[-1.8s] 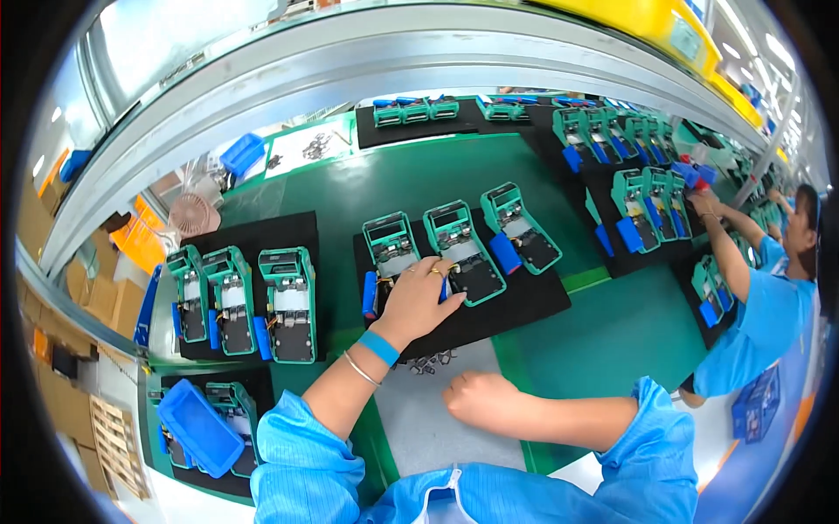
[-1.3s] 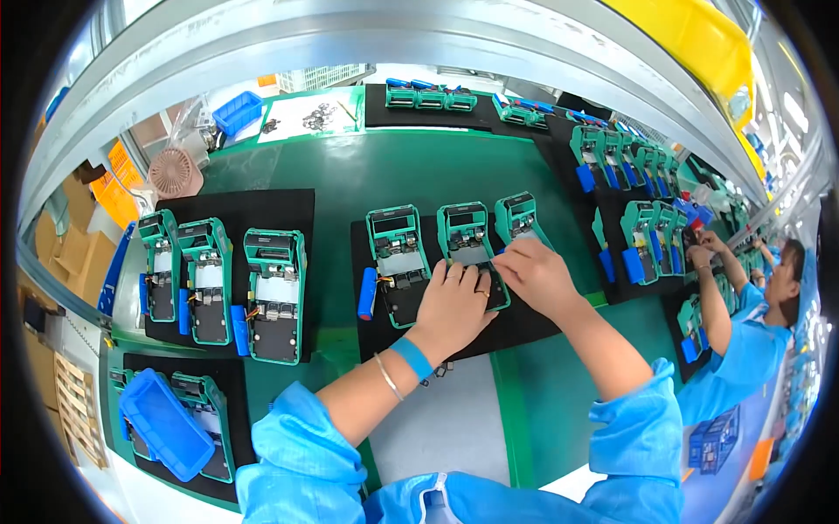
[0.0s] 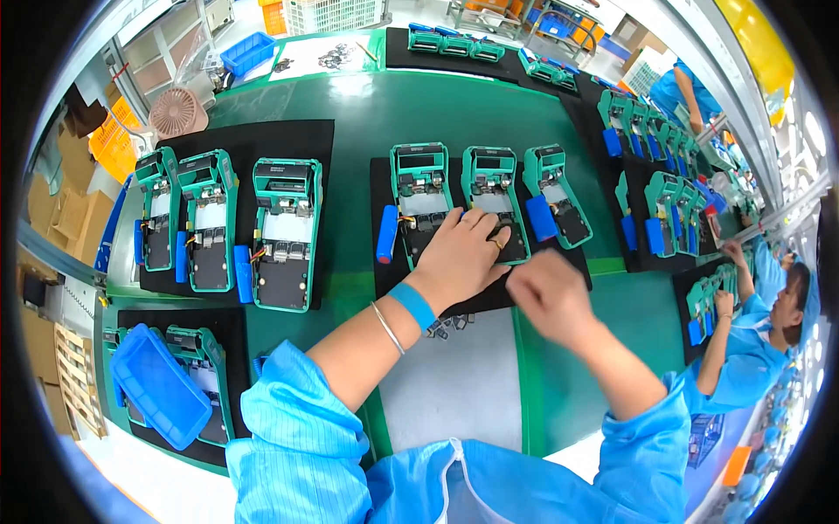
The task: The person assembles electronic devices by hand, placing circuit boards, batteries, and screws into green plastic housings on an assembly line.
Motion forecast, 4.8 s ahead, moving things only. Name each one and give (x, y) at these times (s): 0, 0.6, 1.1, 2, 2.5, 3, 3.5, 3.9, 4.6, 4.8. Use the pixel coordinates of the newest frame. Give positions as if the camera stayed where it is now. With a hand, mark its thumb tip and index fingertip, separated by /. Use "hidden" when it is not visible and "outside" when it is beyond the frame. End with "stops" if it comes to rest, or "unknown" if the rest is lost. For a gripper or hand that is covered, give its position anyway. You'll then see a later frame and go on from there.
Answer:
black foam tray with three green housings: (478, 229) (478, 229) (478, 229) (478, 229) (478, 229) (478, 229) (478, 229) (477, 228) (563, 360) (592, 362)
green device housing with battery: (494, 206) (498, 207) (493, 202) (493, 202) (493, 202) (493, 202) (493, 202) (489, 209) (580, 353) (606, 353)
green device housing with battery: (558, 196) (558, 196) (551, 193) (541, 215) (543, 214) (550, 214) (538, 210) (533, 207) (610, 339) (634, 345)
left hand: (503, 268)/(506, 231) (504, 259)/(504, 229) (560, 249)/(563, 214) (543, 273)/(555, 239) (542, 272)/(553, 240) (550, 275)/(556, 241) (442, 294)/(408, 240) (379, 269)/(369, 257) (468, 407)/(465, 398) (518, 407)/(510, 398)
right hand: (513, 284)/(517, 280) (489, 333)/(488, 326) (485, 362)/(484, 354) (555, 222)/(558, 218) (556, 222)/(557, 219) (564, 207)/(563, 201) (590, 251)/(591, 241) (576, 234)/(574, 241) (627, 366)/(621, 366) (653, 373)/(649, 372)

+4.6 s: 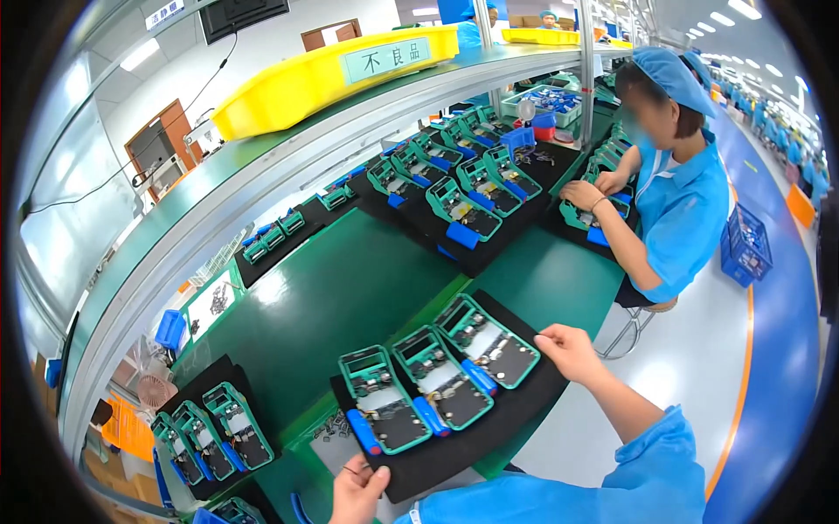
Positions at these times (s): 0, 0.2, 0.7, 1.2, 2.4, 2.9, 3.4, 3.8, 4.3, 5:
black foam tray with three green housings: (446, 390) (494, 366) (518, 307) stops
black foam tray with three green housings: (210, 430) (210, 430) (210, 430) (210, 430) (210, 430) (210, 430) (210, 430) (210, 430) (210, 430) (225, 453)
small blue plastic bin: (207, 517) (207, 517) (207, 517) (207, 517) (207, 517) outside outside outside outside (194, 489)
green device housing with battery: (442, 379) (495, 352) (522, 291) stops
green device housing with battery: (488, 341) (533, 316) (547, 259) stops
left hand: (387, 465)/(385, 461) (453, 442)/(449, 440) (500, 392)/(487, 380) outside outside/(397, 517) (410, 514)/(406, 504) outside outside outside/(203, 523) (189, 489)/(199, 482)
right hand: (537, 338)/(539, 340) (586, 310)/(586, 311) (548, 378)/(545, 365) (512, 428)/(501, 423) outside/(272, 514) outside/(280, 515) outside outside (318, 443)/(328, 434) (280, 434)/(304, 431)

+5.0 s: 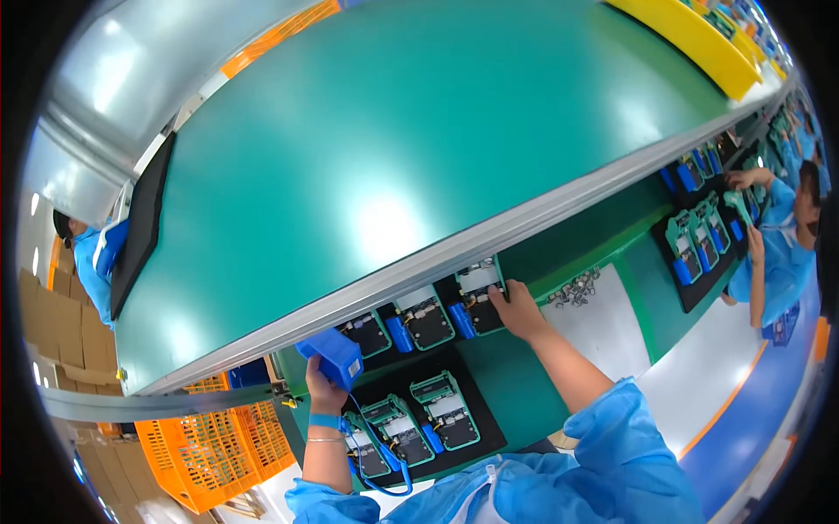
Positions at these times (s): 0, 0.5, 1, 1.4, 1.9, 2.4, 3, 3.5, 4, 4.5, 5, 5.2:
black foam tray with three green housings: (422, 312) (406, 304) (438, 285) (430, 275) (438, 275) (424, 281) stops
black foam tray with three green housings: (413, 426) (413, 426) (413, 426) (413, 426) (413, 426) (413, 426) (290, 417) (306, 453) (427, 458) (556, 390) (598, 352) (598, 352)
small blue plastic bin: (332, 356) (312, 351) (333, 343) (323, 352) (255, 421) (217, 467) (246, 432) (265, 438) (349, 449) (469, 410) (495, 391) (475, 417)
left hand: (315, 354)/(329, 342) (312, 343)/(327, 340) (336, 327)/(345, 331) (340, 332)/(343, 340) (275, 403)/(299, 396) (216, 462)/(231, 453) (247, 426)/(253, 429) (265, 430)/(273, 437) (340, 440)/(356, 439) (442, 407)/(458, 402) (467, 394)/(482, 391) (456, 404)/(469, 401)
right hand: (491, 289)/(504, 288) (499, 282)/(515, 284) (528, 261)/(549, 266) (513, 278)/(550, 270) (503, 296)/(533, 286) (346, 437)/(349, 427) (332, 423)/(343, 421) (375, 446)/(386, 440) (516, 430)/(529, 409) (615, 351)/(626, 333) (654, 249)/(651, 241) (643, 179)/(648, 170)

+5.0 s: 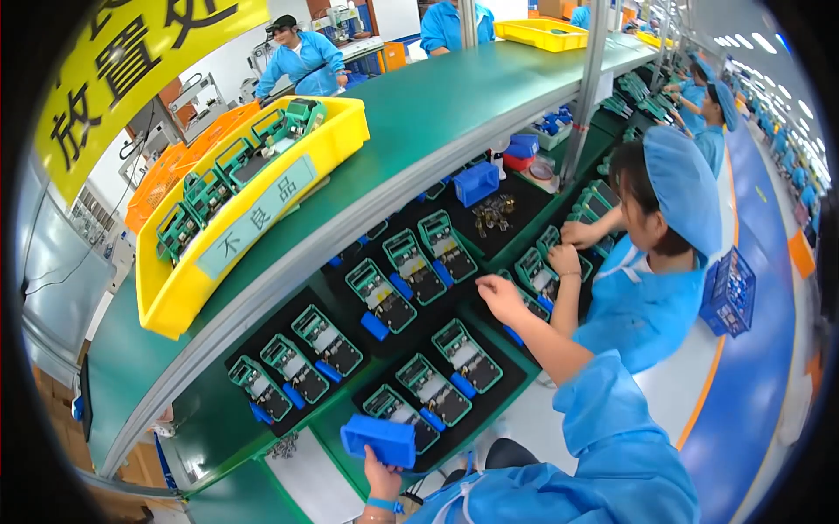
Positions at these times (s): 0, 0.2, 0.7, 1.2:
small blue plastic bin: (379, 440) (379, 467) (410, 500) (444, 481)
small blue plastic bin: (477, 183) (477, 183) (478, 181) (512, 354)
left hand: (362, 448)/(377, 444) (363, 459)/(375, 455) (381, 464)/(391, 462) (429, 489)/(436, 489)
right hand: (475, 289)/(475, 281) (459, 230)/(467, 219) (447, 196)/(453, 192) (516, 381)/(513, 375)

